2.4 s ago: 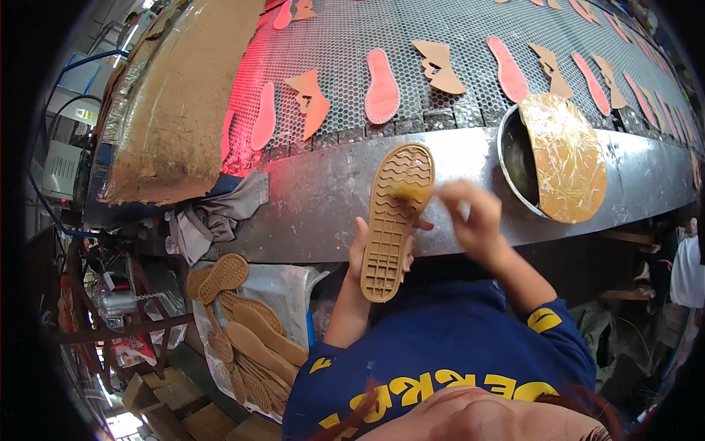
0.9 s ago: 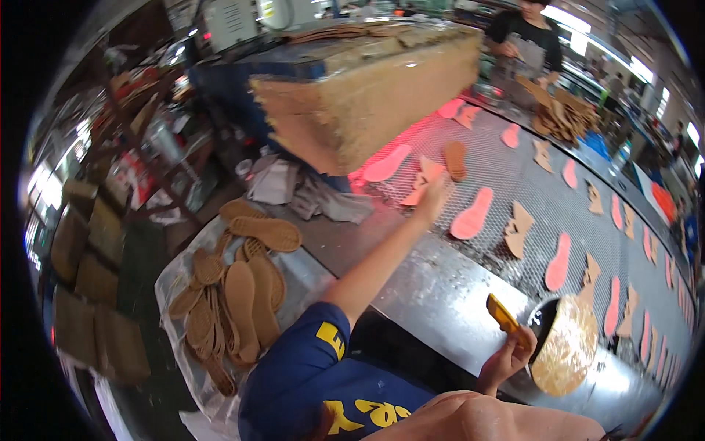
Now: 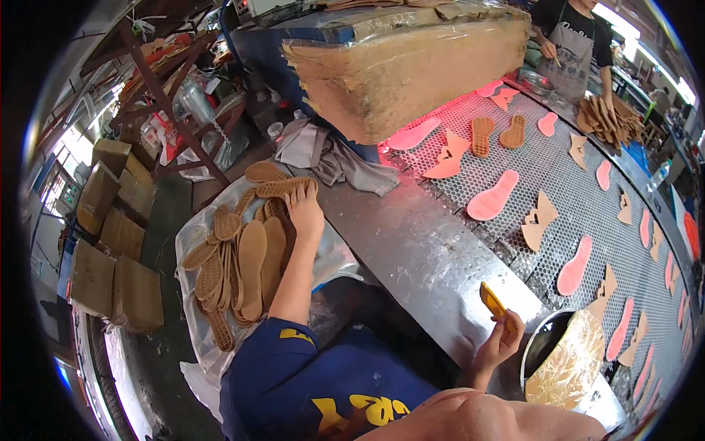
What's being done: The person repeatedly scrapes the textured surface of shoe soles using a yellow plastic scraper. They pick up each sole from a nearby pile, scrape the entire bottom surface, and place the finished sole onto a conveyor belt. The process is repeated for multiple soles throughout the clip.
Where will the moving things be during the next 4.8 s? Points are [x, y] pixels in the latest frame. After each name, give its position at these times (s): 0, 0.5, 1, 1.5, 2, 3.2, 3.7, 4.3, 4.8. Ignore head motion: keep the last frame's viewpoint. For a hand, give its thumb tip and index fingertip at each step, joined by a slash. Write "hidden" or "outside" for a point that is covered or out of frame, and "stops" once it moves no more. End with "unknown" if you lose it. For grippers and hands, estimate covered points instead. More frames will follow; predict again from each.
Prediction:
yellow plastic scraper brush: [493, 302] [499, 305] [502, 315] [499, 315] [495, 308] [548, 357] [532, 321] [530, 315] [496, 328]
tan rubber shoe sole: [286, 187] [409, 216] [408, 241] [414, 233] [399, 202] [464, 287] [479, 308] [492, 323] [491, 319]
left hand: [312, 197]/[311, 182] [385, 168]/[386, 156] [416, 231]/[401, 224] [421, 257]/[415, 198] [422, 241]/[415, 214] [436, 276]/[466, 293] [441, 290]/[473, 314] [451, 311]/[481, 329] [453, 295]/[483, 320]
right hand: [502, 318]/[507, 312] [508, 318]/[512, 310] [510, 324]/[514, 317] [505, 323]/[508, 320] [496, 318]/[502, 314] [554, 366]/[557, 363] [519, 351]/[533, 340] [508, 343]/[524, 334] [486, 361]/[494, 357]

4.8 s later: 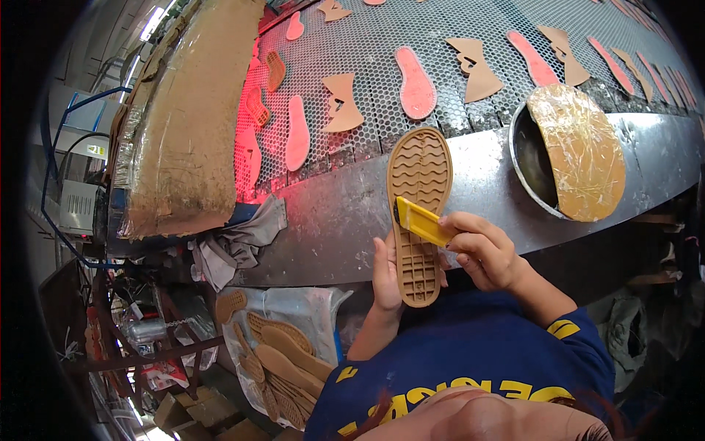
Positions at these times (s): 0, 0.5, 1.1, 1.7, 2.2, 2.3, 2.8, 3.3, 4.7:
yellow plastic scraper brush: [425, 223] [441, 245] [443, 260] [453, 253] [558, 172] [566, 170] [558, 174] [517, 195] [491, 227]
tan rubber shoe sole: [419, 216] [419, 208] [415, 202] [430, 201] [419, 187] [403, 188] [410, 232] [419, 236] [457, 230]
left hand: [369, 239]/[419, 221] [377, 218]/[421, 200] [376, 213]/[420, 194] [381, 204]/[430, 188] [389, 206]/[428, 185] [391, 213]/[408, 184] [444, 243]/[405, 201] [461, 242]/[423, 207] [499, 235]/[462, 196]
right hand: [455, 253]/[455, 243] [473, 257]/[467, 251] [473, 269]/[469, 261] [487, 239]/[476, 232] [600, 183]/[592, 160] [600, 181]/[595, 161] [579, 179]/[572, 170] [543, 219]/[541, 200] [502, 274]/[510, 245]

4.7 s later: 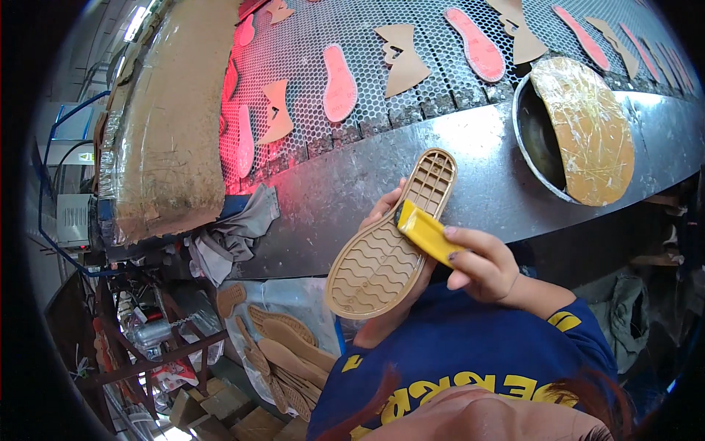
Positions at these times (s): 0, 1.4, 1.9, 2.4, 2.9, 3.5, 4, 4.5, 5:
yellow plastic scraper brush: [430, 235] [439, 257] [448, 257] [476, 241] [499, 160] [481, 123] [478, 168] [470, 250] [466, 253]
tan rubber shoe sole: [393, 237] [459, 220] [471, 216] [477, 199] [495, 169] [539, 179] [521, 176] [499, 171] [470, 179]
left hand: [445, 241]/[398, 199] [490, 219]/[462, 179] [497, 220]/[479, 181] [501, 213]/[478, 171] [381, 196]/[431, 166] [416, 194]/[469, 181] [415, 192]/[463, 182] [408, 182]/[455, 168] [391, 185]/[434, 169]
right hand: [441, 288]/[453, 255] [465, 317]/[470, 282] [475, 313]/[480, 279] [502, 295]/[507, 259] [523, 187]/[530, 180] [505, 133]/[501, 119] [501, 189]/[498, 177] [501, 254]/[492, 254] [496, 249]/[494, 244]

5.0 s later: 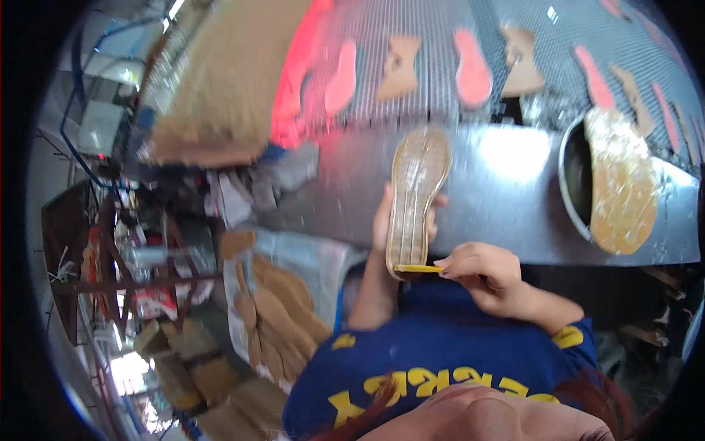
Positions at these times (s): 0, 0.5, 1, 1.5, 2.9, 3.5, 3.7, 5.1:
yellow plastic scraper brush: [421, 269] [508, 161] [502, 175] [499, 180] [506, 183] [502, 182] [503, 184] [595, 186]
tan rubber shoe sole: [415, 203] [358, 87] [296, 11] stops
tan rubber shoe sole: [282, 322] [282, 322] [282, 322] hidden [322, 204] [325, 201] [315, 182] [451, 198]
left hand: [383, 182]/[430, 178] [340, 67]/[375, 54] [378, 187]/[346, 157] [281, 277]/[245, 275] [350, 229]/[328, 195] [327, 215]/[311, 184] [333, 204]/[299, 182] [444, 193]/[468, 183]
right hand: [455, 276]/[448, 271] [524, 180]/[528, 173] [519, 191]/[521, 185] [515, 194]/[517, 186] [520, 188]/[521, 175] [516, 186]/[517, 177] [515, 187]/[515, 177] [605, 193]/[610, 182]

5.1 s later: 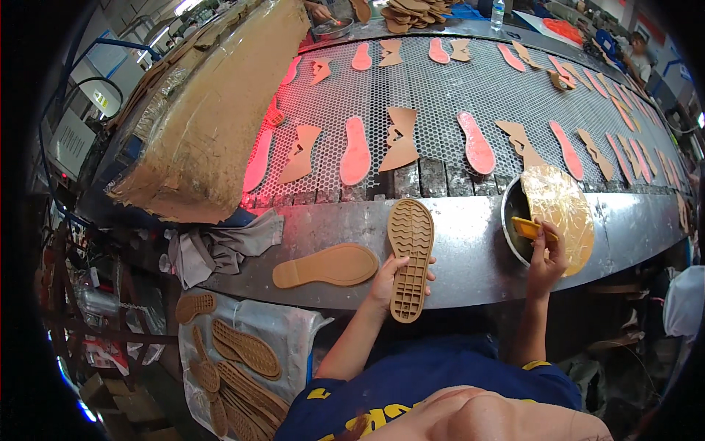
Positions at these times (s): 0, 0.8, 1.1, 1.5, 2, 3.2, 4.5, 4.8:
yellow plastic scraper brush: [532, 229] [533, 228] [505, 210] [508, 212] [507, 216] [514, 223] [423, 223] [425, 222]
tan rubber shoe sole: [410, 260] [409, 261] [381, 259] [376, 256] [386, 249] [385, 257] [396, 263] [400, 264]
left hand: [404, 256]/[423, 246] [393, 249]/[422, 249] [363, 246]/[393, 243] [357, 244]/[387, 241] [368, 247]/[396, 236] [364, 258]/[402, 252] [373, 264]/[413, 261] [374, 268]/[414, 264]
right hand: [542, 232]/[544, 223] [540, 233]/[541, 222] [510, 223]/[514, 217] [509, 226]/[515, 217] [514, 225]/[518, 217] [522, 227]/[523, 220] [432, 242]/[439, 228] [435, 242]/[440, 229]

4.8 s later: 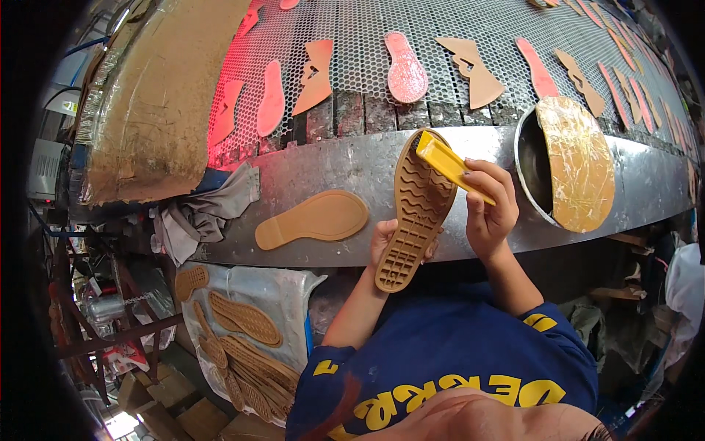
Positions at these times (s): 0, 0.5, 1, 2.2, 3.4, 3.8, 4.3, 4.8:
yellow plastic scraper brush: [451, 166] [443, 171] [430, 196] [429, 267] [432, 249] [460, 203] [528, 174] [542, 171]
tan rubber shoe sole: [418, 212] [417, 212] [415, 211] [412, 204] [417, 205] [420, 202] [404, 230] [404, 230]
left hand: [388, 219]/[433, 211] [390, 218]/[432, 212] [390, 210]/[432, 208] [381, 197]/[428, 188] [392, 196]/[434, 191] [394, 200]/[430, 191] [432, 238]/[404, 195] [437, 230]/[424, 196]
right hand: [463, 190]/[468, 174] [466, 196]/[465, 180] [463, 216]/[457, 202] [451, 295]/[449, 274] [462, 224]/[447, 230] [511, 196]/[492, 192] [545, 180]/[541, 172] [558, 185]/[555, 176]

